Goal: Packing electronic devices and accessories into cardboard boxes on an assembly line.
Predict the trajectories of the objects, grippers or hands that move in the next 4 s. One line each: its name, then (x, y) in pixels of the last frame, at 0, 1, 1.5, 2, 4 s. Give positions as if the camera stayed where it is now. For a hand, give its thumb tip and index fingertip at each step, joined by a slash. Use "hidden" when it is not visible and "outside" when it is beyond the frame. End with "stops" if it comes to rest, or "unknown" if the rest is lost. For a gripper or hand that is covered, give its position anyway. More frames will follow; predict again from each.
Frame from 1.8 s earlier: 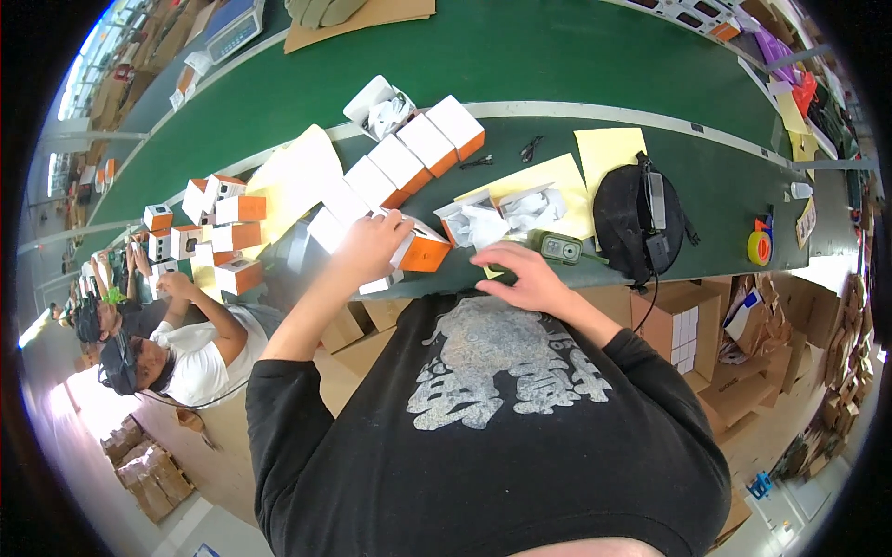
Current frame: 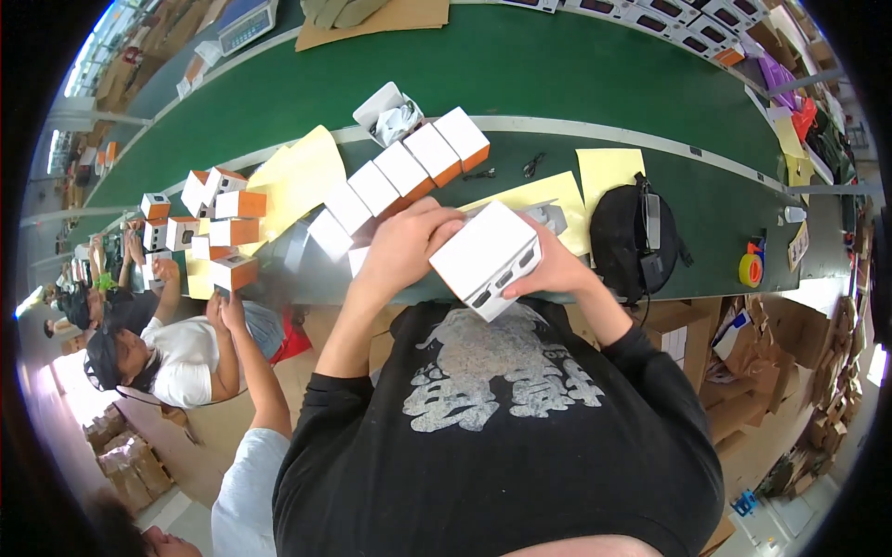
white and orange cardboard box: (485, 259) (476, 274) (480, 277) (491, 264) (495, 262)
white protective bag: hidden hidden (476, 297) (481, 276) (477, 282)
left hand: (455, 232)/(463, 215) (458, 298)/(464, 246) (433, 270)/(435, 239) (449, 252)/(449, 247) (446, 263)/(452, 257)
right hand: (502, 297)/(489, 226) (485, 309)/(496, 244) (495, 311)/(502, 244) (495, 305)/(508, 236) (499, 296)/(521, 240)

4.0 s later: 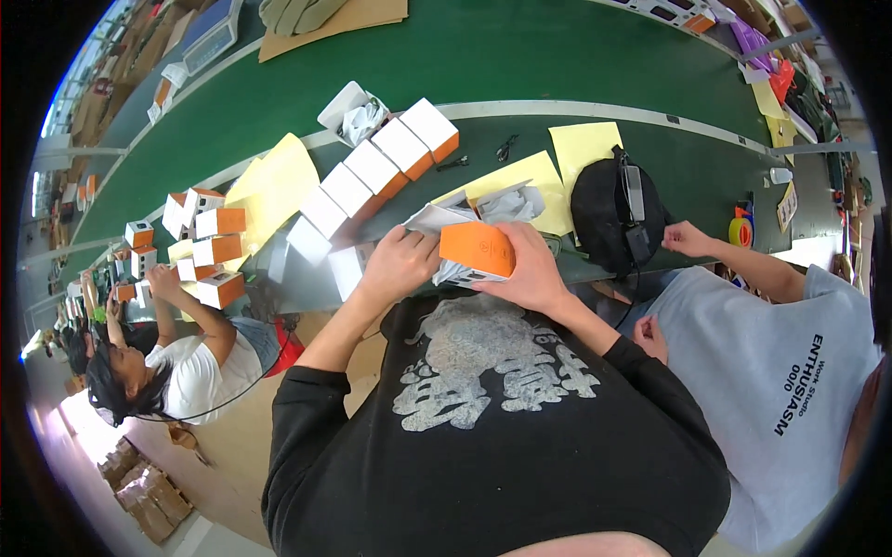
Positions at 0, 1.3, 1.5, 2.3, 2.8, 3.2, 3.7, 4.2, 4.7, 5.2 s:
white and orange cardboard box: (471, 251) (491, 252) (483, 255) (430, 273) (375, 265) (393, 243) stops
white protective bag: (457, 273) (477, 246) (467, 248) (351, 316) (280, 259) (336, 258) (455, 231) (476, 262) (467, 274) (443, 285)
green portable speaker: hidden hidden hidden hidden hidden hidden (457, 223) (485, 260) (445, 271) (408, 280)
left hand: (425, 257)/(430, 250) (472, 277)/(467, 247) (462, 278)/(448, 270) (275, 367)/(286, 331) (198, 284)/(219, 282) (289, 279)/(286, 272) (431, 301)/(439, 256) (428, 322)/(439, 304) (451, 291)/(452, 269) (437, 302)/(431, 268)
right hand: (480, 284)/(497, 225) (492, 285)/(513, 230) (488, 287)/(510, 231) (438, 306)/(425, 253) (402, 287)/(386, 240) (432, 277)/(436, 190) (459, 282)/(465, 214) (478, 273)/(495, 219) (483, 290)/(480, 240) (481, 302)/(466, 261)

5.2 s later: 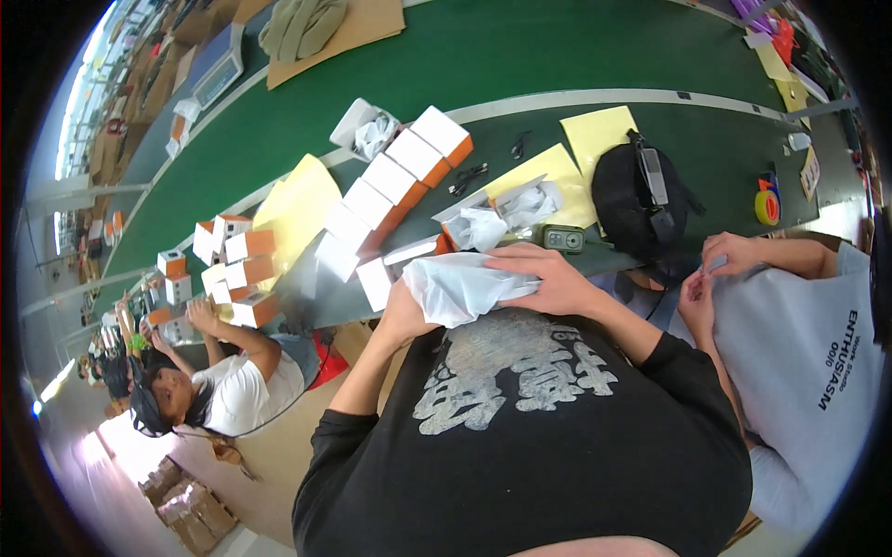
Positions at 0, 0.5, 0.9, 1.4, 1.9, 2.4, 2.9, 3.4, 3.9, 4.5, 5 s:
white protective bag: (464, 287) (459, 290) (435, 333) (410, 267) stops
green portable speaker: (433, 285) (402, 296) (321, 288) (351, 281) (387, 281) (488, 277) (493, 288) (549, 249) (590, 212) (572, 212) (572, 212)
small black and orange accessory: hidden hidden hidden hidden (355, 309) (462, 278) (469, 292) (454, 315) (465, 289) (470, 294) (510, 284)
left hand: (463, 304)/(455, 271) (409, 319)/(401, 297) (306, 313)/(306, 298) (353, 301)/(333, 290) (391, 307)/(353, 276) (468, 300)/(459, 256) (470, 309)/(464, 281) (461, 324)/(461, 300) (465, 287)/(477, 287) (473, 275)/(487, 279) (518, 267)/(528, 270)
right hand: (506, 300)/(487, 261) (514, 266)/(507, 262) (482, 325)/(476, 315) (436, 275)/(434, 262) (455, 297)/(452, 280) (487, 311)/(480, 248) (483, 321)/(475, 266) (552, 275)/(565, 230) (595, 229)/(601, 197) (569, 229)/(576, 201) (535, 281)/(535, 253)

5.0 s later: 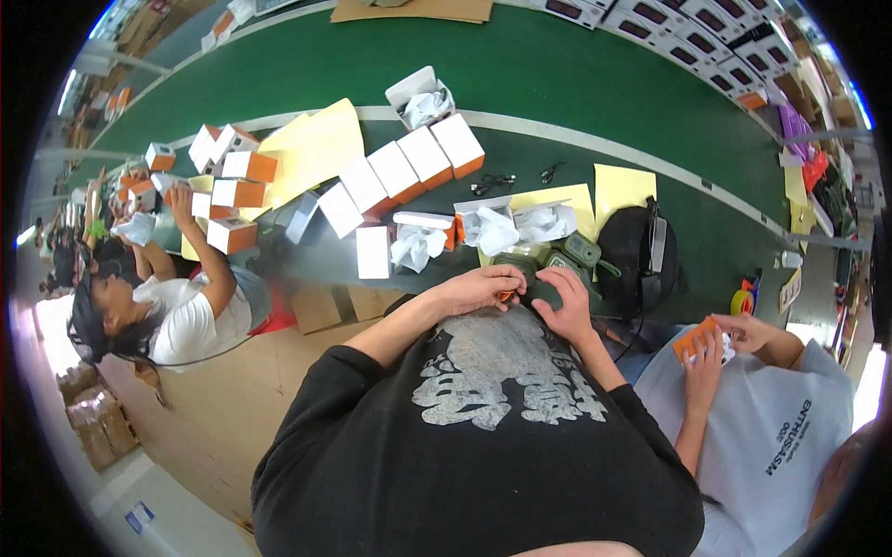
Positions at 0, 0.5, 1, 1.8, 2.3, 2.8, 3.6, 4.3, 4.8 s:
white and orange cardboard box: (374, 252) (374, 252) (374, 252) (361, 266) (432, 268) (477, 261) (474, 270) (479, 273) (486, 286)
small black and orange accessory: (505, 295) (505, 277) (547, 248) (523, 284) (489, 270) (532, 274) (523, 279) (518, 292) hidden
left hand: (518, 283)/(526, 288) (496, 241)/(527, 254) (476, 251)/(493, 257) (365, 286)/(338, 258) (409, 305)/(420, 237) (464, 265)/(474, 218) (458, 273)/(487, 233) (443, 291)/(483, 251) (453, 307)/(482, 262)
right hand: (529, 301)/(540, 275) (497, 293)/(495, 257) (552, 232)/(540, 239) (497, 292)/(491, 279) (462, 314)/(462, 234) (492, 295)/(502, 238) (489, 301)/(502, 245) (490, 312)/(504, 252) (495, 317)/(505, 262)

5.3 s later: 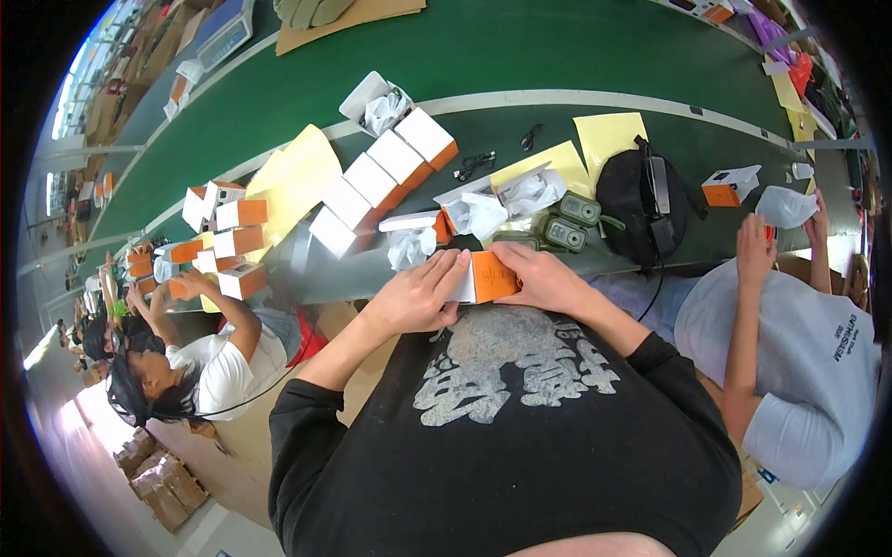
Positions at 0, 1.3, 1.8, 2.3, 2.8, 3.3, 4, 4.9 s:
white and orange cardboard box: (479, 277) (471, 281) (478, 263) (481, 265) (481, 262) (481, 254) (504, 255) (521, 247)
small black and orange accessory: hidden (520, 276) (531, 263) (534, 269) (528, 268) (530, 271) (554, 263) (572, 266)
white protective bag: hidden (440, 292) (449, 268) (451, 268) (452, 272) (443, 245) (486, 247) (503, 255)
left hand: (445, 302)/(465, 251) (419, 287)/(445, 243) (439, 235)/(425, 210) (436, 281)/(433, 256) (422, 281)/(423, 270) (412, 252)/(408, 245) (456, 238)/(457, 229) (517, 336)/(529, 310)
right hand: (499, 301)/(491, 247) (498, 301)/(491, 244) (508, 294)/(504, 235) (506, 295)/(509, 238) (502, 296)/(505, 238) (504, 296)/(509, 231) (522, 290)/(528, 232) (531, 291)/(543, 223)

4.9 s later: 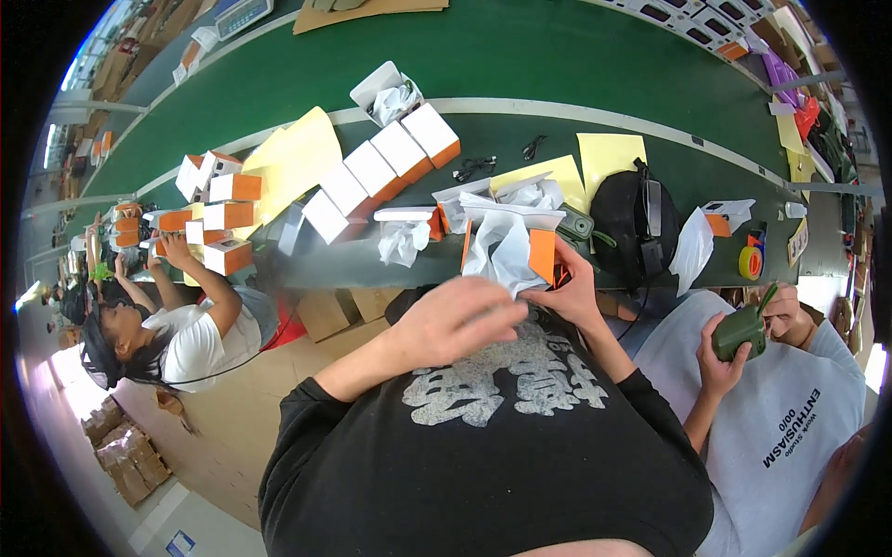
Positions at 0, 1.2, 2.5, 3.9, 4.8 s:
white and orange cardboard box: (513, 252) (498, 261) (497, 262) (520, 253) (521, 251)
white protective bag: (499, 253) (496, 284) (477, 292) (523, 249) (514, 267)
left hand: (504, 336)/(519, 310) (464, 280)/(470, 268) (468, 266)/(475, 253) (507, 259)/(517, 232) (490, 270)/(503, 254)

